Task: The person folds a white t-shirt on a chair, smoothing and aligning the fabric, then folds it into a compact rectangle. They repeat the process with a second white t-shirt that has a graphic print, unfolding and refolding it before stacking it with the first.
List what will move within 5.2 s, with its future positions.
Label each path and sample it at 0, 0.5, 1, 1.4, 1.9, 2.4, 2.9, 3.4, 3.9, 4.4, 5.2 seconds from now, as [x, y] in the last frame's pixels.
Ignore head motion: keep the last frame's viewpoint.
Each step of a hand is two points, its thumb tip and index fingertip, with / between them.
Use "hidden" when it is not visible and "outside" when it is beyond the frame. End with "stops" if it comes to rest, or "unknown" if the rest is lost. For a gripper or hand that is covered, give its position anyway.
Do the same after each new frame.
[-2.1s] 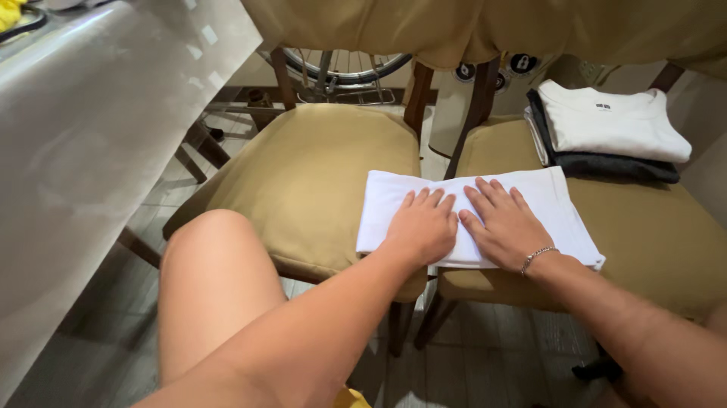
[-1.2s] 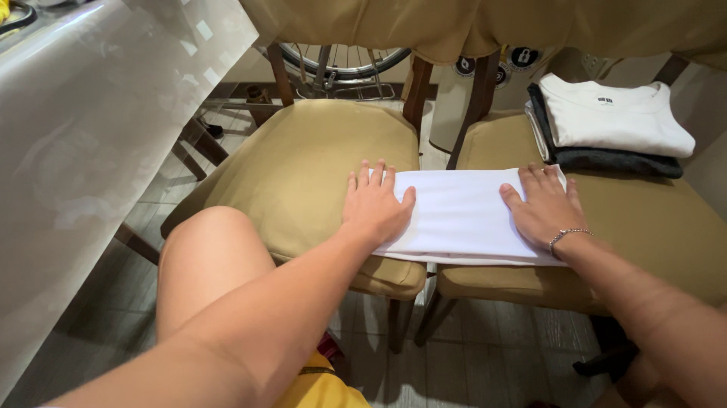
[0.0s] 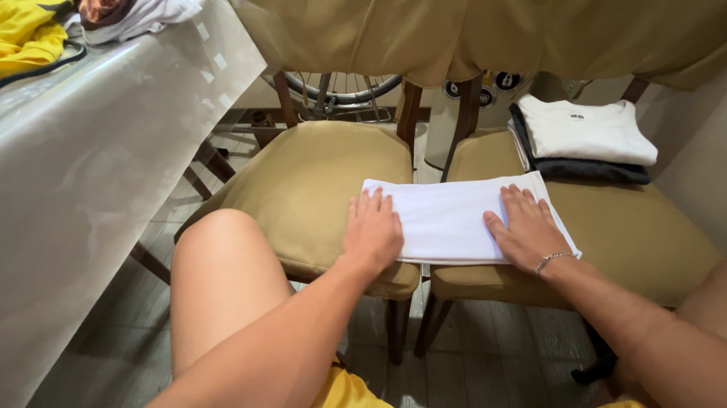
left hand: [396, 214]/[387, 194] [420, 234]/[410, 210] [411, 215]/[395, 188] [409, 221]/[394, 200] [408, 220]/[404, 189] [435, 247]/[431, 213] [444, 231]/[442, 213] [407, 216]/[390, 195] [439, 222]/[429, 203] [427, 211]/[423, 197] [410, 202]/[398, 183]
right hand: [487, 215]/[505, 187] [464, 233]/[475, 203] [474, 221]/[494, 190] [468, 228]/[482, 199] [490, 220]/[503, 192] [466, 228]/[478, 196] [479, 222]/[479, 190] [487, 219]/[508, 192] [468, 216]/[479, 192] [444, 210]/[453, 186] [478, 208]/[493, 176]

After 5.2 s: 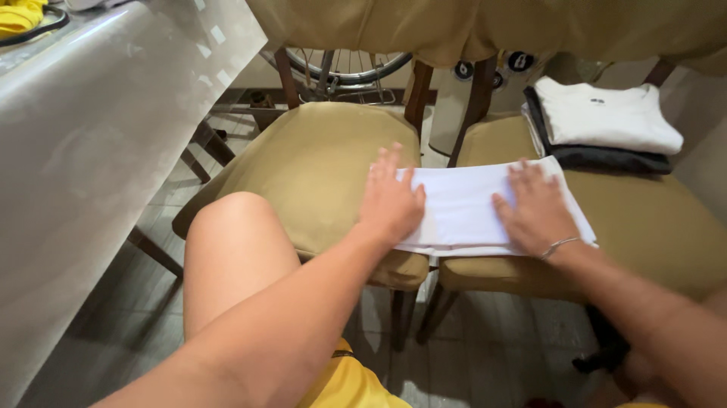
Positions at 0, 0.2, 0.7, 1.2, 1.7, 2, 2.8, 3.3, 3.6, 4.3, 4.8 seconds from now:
left hand: [421, 187]/[409, 166] [438, 203]/[429, 180] [394, 193]/[371, 166] [383, 199]/[362, 197] [392, 191]/[382, 193] [392, 187]/[388, 194] [390, 190]/[388, 196] [390, 190]/[388, 192] [390, 195]/[390, 197] [386, 182]/[381, 190] [389, 186]/[378, 190]
right hand: [494, 196]/[512, 162] [479, 205]/[493, 174] [508, 200]/[525, 175] [499, 200]/[517, 168] [485, 210]/[498, 180] [482, 213]/[495, 184] [481, 213]/[496, 184] [469, 214]/[480, 185] [469, 217]/[480, 189] [493, 203]/[508, 176] [480, 203]/[495, 174]

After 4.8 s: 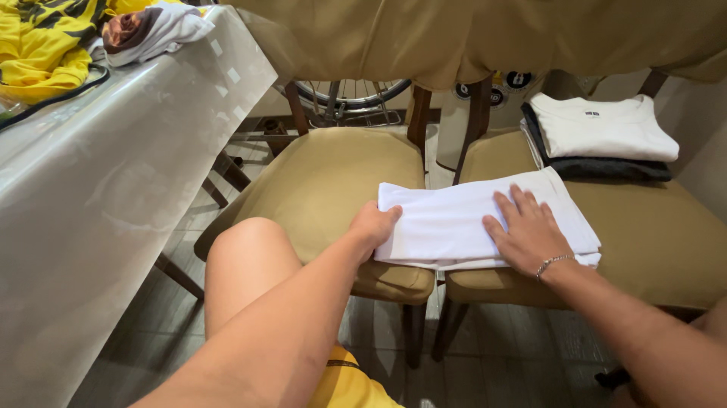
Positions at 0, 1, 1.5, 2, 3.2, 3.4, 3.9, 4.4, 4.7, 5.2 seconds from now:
white t-shirt with black swoosh: [482, 222] [486, 222] [526, 218] [533, 225] [526, 228] [525, 232] [522, 229] [530, 230] [529, 221] [580, 190]
left hand: [399, 208]/[389, 211] [414, 195]/[401, 187] [540, 183]/[540, 184] [496, 213]/[468, 214] [481, 203]/[473, 215] [472, 188]/[466, 206] [470, 183]/[472, 192] [509, 216]/[496, 224] [530, 182]/[531, 186] [625, 203]/[590, 175]
right hand: [487, 220]/[499, 192] [498, 212]/[507, 188] [537, 175]/[522, 183] [572, 206]/[572, 215] [540, 212]/[548, 185] [533, 214]/[531, 200] [533, 213]/[536, 192] [526, 217]/[543, 195] [538, 191]/[556, 177] [616, 168]/[568, 159]

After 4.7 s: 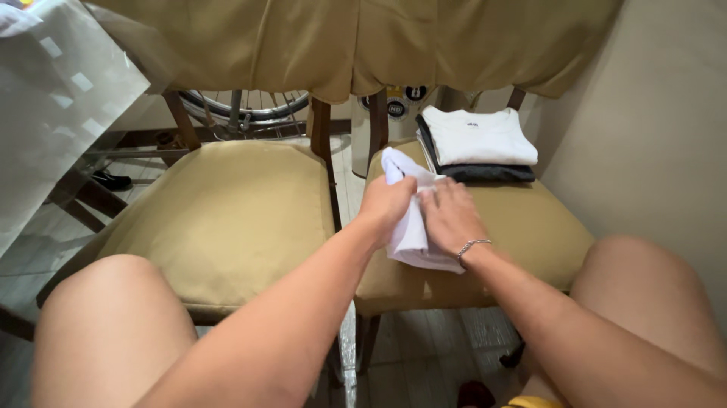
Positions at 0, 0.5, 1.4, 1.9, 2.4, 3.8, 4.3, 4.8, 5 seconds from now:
white t-shirt with black swoosh: [418, 218] [448, 188] [429, 229] [431, 223] [425, 231] [431, 228] [436, 226] [435, 225] [432, 231]
left hand: [413, 182]/[417, 185] [477, 197]/[454, 173] [393, 218]/[394, 217] [386, 239]/[371, 229] [378, 258]/[370, 262] [374, 199]/[376, 207] [376, 191]/[379, 195] [394, 174]/[392, 173] [388, 192]/[386, 195]
right hand: [423, 190]/[439, 176] [476, 166]/[441, 160] [470, 213]/[465, 223] [476, 193]/[476, 189] [488, 230]/[493, 242] [466, 195]/[465, 200] [472, 186]/[468, 190] [473, 184]/[470, 187] [470, 195]/[469, 197]

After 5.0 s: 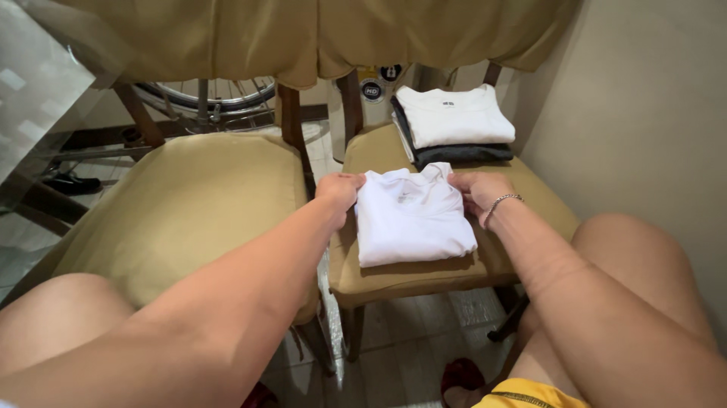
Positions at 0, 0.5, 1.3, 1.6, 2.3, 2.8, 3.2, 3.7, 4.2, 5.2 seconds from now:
white t-shirt with black swoosh: [413, 216] [420, 215] [406, 214] [406, 214] [406, 220] [358, 206] [320, 226] stops
left hand: [365, 178]/[363, 181] [385, 179]/[381, 174] [425, 214]/[411, 185] [407, 216]/[400, 190] [379, 204]/[371, 215] [332, 188]/[322, 183] [295, 219]/[292, 213] [290, 219]/[260, 203] [343, 284]/[354, 243] [311, 267]/[325, 224]
right hand: [450, 176]/[449, 178] [439, 173]/[443, 165] [438, 173]/[449, 154] [412, 202]/[420, 181] [437, 205]/[443, 218] [396, 181]/[397, 188] [360, 215]/[360, 209] [363, 226]/[364, 200] [373, 216]/[373, 205] [377, 251]/[389, 254]

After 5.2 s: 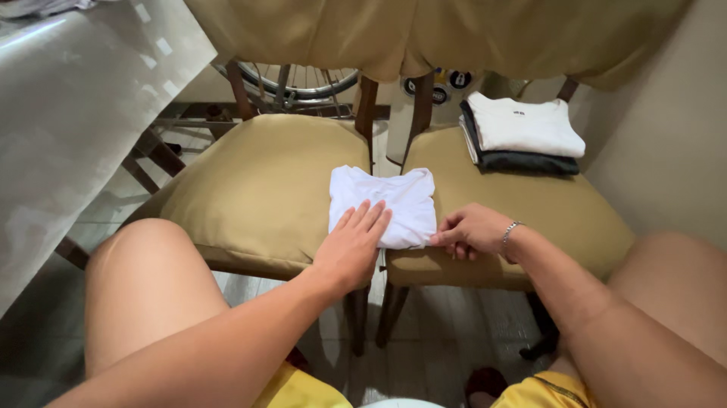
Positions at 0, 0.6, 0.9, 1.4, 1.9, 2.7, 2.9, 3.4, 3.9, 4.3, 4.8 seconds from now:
white t-shirt with black swoosh: [383, 209] [387, 206] [382, 202] [383, 210] [378, 210] [383, 208] [381, 205] [391, 190] [445, 189] [476, 190] [466, 216]
left hand: [368, 246]/[387, 208] [363, 207]/[352, 182] [336, 171]/[327, 175] [336, 168]/[327, 165] [336, 170]/[331, 165] [351, 196]/[336, 201] [357, 197]/[346, 201] [376, 173]/[391, 174] [416, 173]/[431, 178] [449, 178]/[455, 169] [439, 200]/[428, 191]
right hand: [432, 240]/[443, 245] [427, 192]/[431, 197] [424, 172]/[425, 179] [425, 173]/[422, 176] [428, 181]/[424, 181] [395, 169]/[400, 163] [427, 181]/[442, 184] [419, 190]/[426, 208] [472, 165]/[453, 163] [507, 167]/[498, 162] [504, 207]/[517, 193]

